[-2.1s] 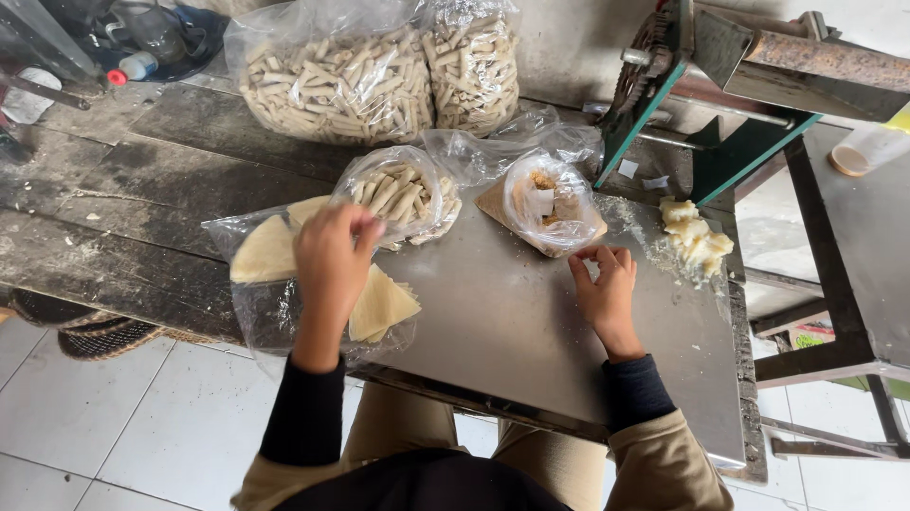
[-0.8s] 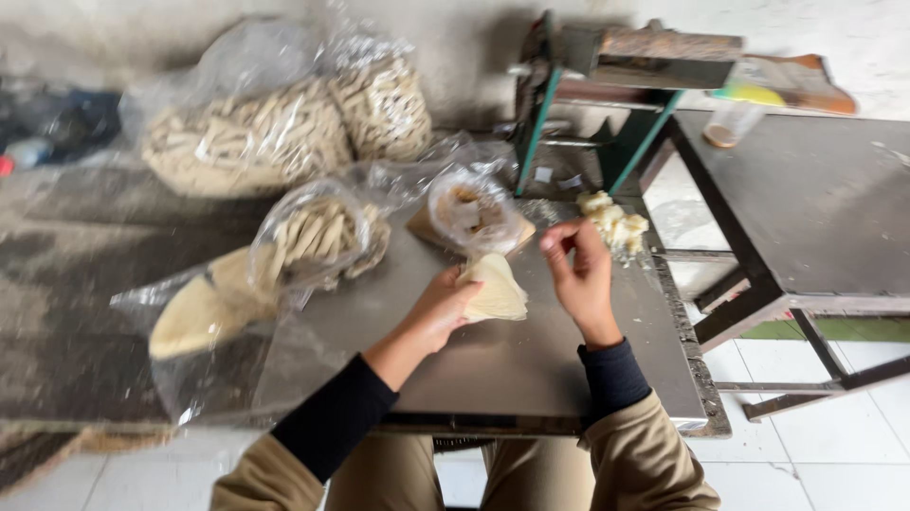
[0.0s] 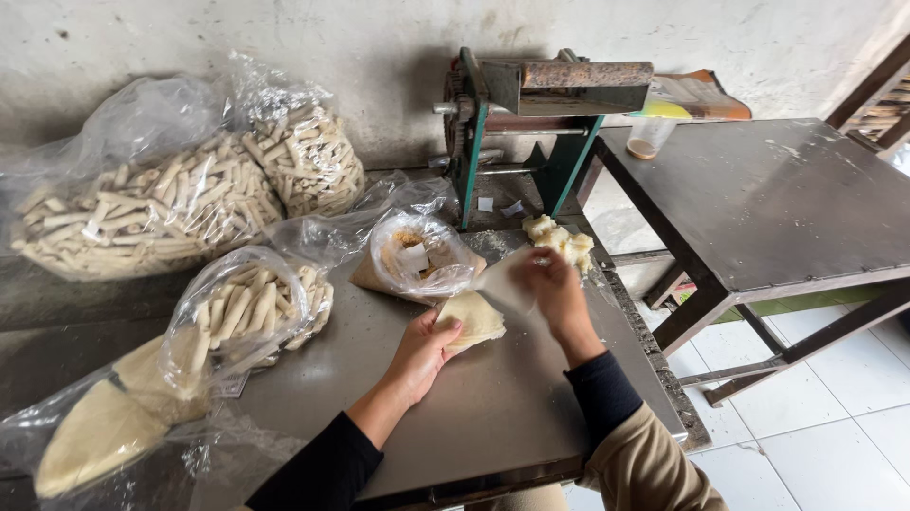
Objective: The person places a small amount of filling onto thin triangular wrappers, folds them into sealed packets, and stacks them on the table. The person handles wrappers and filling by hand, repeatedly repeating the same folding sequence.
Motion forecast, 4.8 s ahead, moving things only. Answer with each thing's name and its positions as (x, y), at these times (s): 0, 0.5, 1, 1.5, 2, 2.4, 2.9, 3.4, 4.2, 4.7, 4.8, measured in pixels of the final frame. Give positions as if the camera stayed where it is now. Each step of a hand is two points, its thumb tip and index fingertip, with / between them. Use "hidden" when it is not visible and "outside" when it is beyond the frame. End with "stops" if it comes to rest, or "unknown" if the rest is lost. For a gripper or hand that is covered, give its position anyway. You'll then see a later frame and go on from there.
stack of triangular wrappers: (471, 321) (475, 332) (477, 336) (471, 336) (464, 334) (471, 341) (473, 335) (475, 334) (475, 342) (482, 336) (486, 341)
thin triangular wrapper: hidden hidden hidden hidden hidden (474, 313) (515, 285) (515, 283) (525, 285) hidden hidden
thin triangular wrapper: hidden hidden hidden hidden hidden hidden hidden hidden (478, 321) (519, 286) (512, 290)
left hand: (459, 322)/(469, 309) (465, 335)/(474, 322) (462, 332)/(477, 324) (466, 335)/(481, 328) (465, 333)/(477, 324) (464, 332)/(473, 333) (463, 330)/(474, 334) (461, 328)/(472, 337) (470, 335)/(478, 332) (468, 333)/(480, 329) (464, 340)/(478, 332)
right hand: (531, 273)/(522, 261) (524, 303)/(503, 289) (513, 303)/(501, 290) (476, 349)/(471, 331) (475, 343)/(474, 332) (484, 322)/(481, 314) (530, 294)/(513, 285) (512, 304)/(507, 286) (488, 327)/(483, 318) (536, 279)/(530, 273) (521, 297)/(518, 288)

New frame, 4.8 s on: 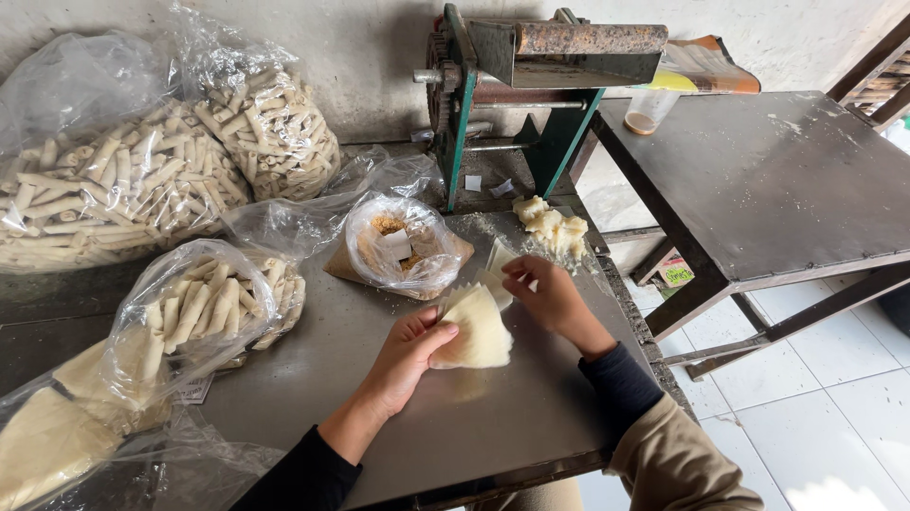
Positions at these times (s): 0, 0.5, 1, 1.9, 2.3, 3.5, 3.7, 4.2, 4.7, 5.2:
stack of triangular wrappers: (473, 331) (454, 327) (456, 327) (459, 318) (452, 320) (455, 320) (460, 318) (455, 324) (451, 323) (448, 318)
thin triangular wrapper: (500, 274) (492, 279) (524, 255) (506, 277) (518, 273) hidden hidden hidden hidden hidden
thin triangular wrapper: hidden hidden hidden hidden hidden hidden hidden (463, 311) (467, 309) (516, 283)
left hand: (451, 327)/(465, 318) (435, 319)/(451, 316) (438, 318)/(452, 314) (450, 329)/(462, 309) (457, 326)/(460, 312) (448, 320)/(456, 303) (458, 344)/(470, 310) (457, 322)/(461, 306) (460, 322)/(458, 308) (447, 312)/(447, 304)
right hand: (510, 281)/(507, 271) (490, 284)/(498, 281) (538, 250)/(530, 243) (504, 294)/(496, 277) (468, 350)/(461, 311) (503, 309)/(500, 281) (476, 347)/(470, 300) (477, 319)/(462, 316) (474, 331)/(469, 318) (538, 298)/(515, 282)

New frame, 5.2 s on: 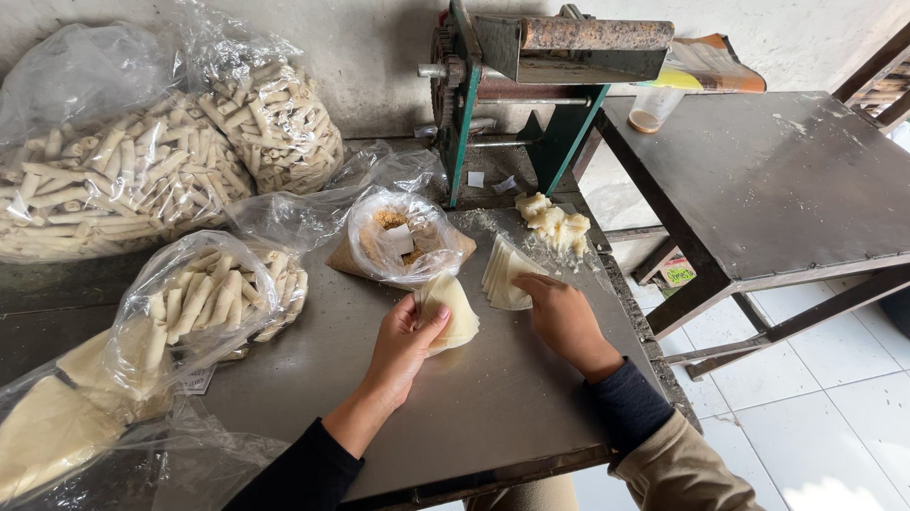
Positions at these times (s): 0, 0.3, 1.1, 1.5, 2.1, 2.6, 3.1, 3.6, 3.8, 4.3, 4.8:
stack of triangular wrappers: (449, 314) (450, 314) (465, 323) (458, 319) (472, 318) (472, 317) (471, 316) (472, 313) (472, 315) (471, 316) (466, 326)
thin triangular wrapper: hidden hidden (495, 297) (517, 287) (526, 282) stops
left hand: (448, 308)/(448, 300) (449, 309)/(451, 300) (463, 324)/(469, 312) (455, 320)/(459, 303) (469, 343)/(481, 307) (480, 344)/(484, 310) (460, 315)/(479, 310) (481, 341)/(484, 309) (479, 337)/(484, 310) (480, 336)/(481, 309) (475, 332)/(476, 310)
right hand: (540, 295)/(516, 279) (529, 304)/(513, 286) (512, 293)/(504, 290) (532, 301)/(515, 289) (492, 349)/(488, 306) (487, 349)/(485, 335) (490, 345)/(481, 335) (492, 345)/(486, 339) (493, 347)/(487, 341) (485, 352)/(483, 339) (489, 329)/(488, 318)

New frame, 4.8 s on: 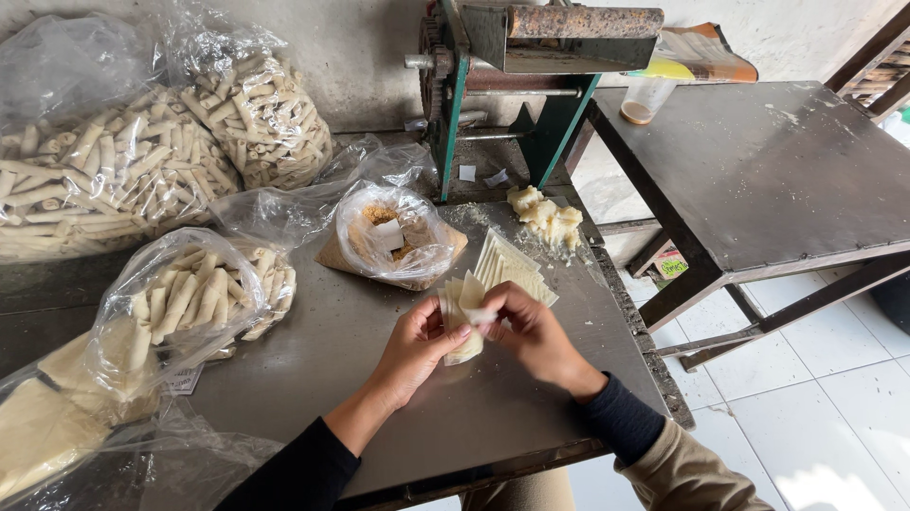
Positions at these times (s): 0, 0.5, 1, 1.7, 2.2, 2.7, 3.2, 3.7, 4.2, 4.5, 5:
stack of triangular wrappers: (459, 321) (455, 314) (457, 316) (463, 314) (474, 331) (465, 322) (472, 326) (472, 328) (458, 319) (463, 321) (475, 324)
thin triangular wrapper: (476, 302) (516, 287) (518, 289) (525, 286) hidden hidden hidden hidden hidden hidden hidden
thin triangular wrapper: hidden hidden hidden (479, 331) (503, 293) (520, 302) (524, 300) (524, 300) (524, 300) hidden hidden
thin triangular wrapper: hidden hidden hidden hidden hidden hidden hidden (487, 335) (560, 260) (527, 309) (530, 317)
right hand: (483, 323)/(481, 313) (541, 296)/(518, 280) (527, 309)/(511, 300) (490, 333)/(481, 320) (526, 287)/(518, 283) (539, 313)/(524, 297) (507, 341)/(509, 306) (498, 350)/(489, 339) (562, 276)/(548, 265) (548, 329)/(525, 307) (497, 359)/(501, 309)

